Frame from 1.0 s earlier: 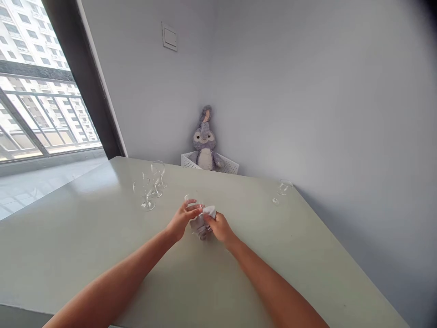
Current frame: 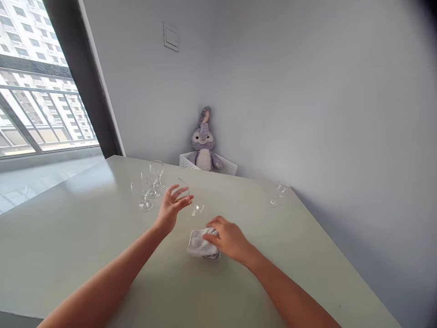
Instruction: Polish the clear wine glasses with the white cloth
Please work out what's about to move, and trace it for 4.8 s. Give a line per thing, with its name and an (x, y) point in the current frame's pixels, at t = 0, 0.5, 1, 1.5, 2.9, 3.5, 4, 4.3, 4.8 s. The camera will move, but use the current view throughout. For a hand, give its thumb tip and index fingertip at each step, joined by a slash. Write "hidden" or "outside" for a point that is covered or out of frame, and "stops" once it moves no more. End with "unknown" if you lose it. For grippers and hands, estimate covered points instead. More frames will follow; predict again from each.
white cloth: (203, 244) (211, 242) (212, 242) (211, 241) (211, 237) (211, 241) (210, 241) (207, 249) (209, 247)
clear wine glass: (184, 197) (234, 196) (266, 191) stops
clear wine glass: (141, 193) (141, 193) (141, 193) (141, 193) (199, 210) (200, 214) (202, 218) (205, 224) (204, 225)
left hand: (188, 198)/(180, 186) (211, 233)/(210, 213) (211, 235)/(213, 230) (193, 215)/(194, 208) (202, 219)/(195, 202) (203, 221)/(197, 204) (202, 223)/(200, 207) (203, 227)/(205, 211) (204, 229)/(210, 214)
right hand: (206, 236)/(204, 229) (231, 203)/(229, 205) (260, 196)/(260, 197) (252, 203)/(249, 204) (213, 218)/(211, 218) (219, 227)/(205, 218) (209, 227)/(204, 220) (207, 233)/(199, 226) (211, 231)/(206, 229)

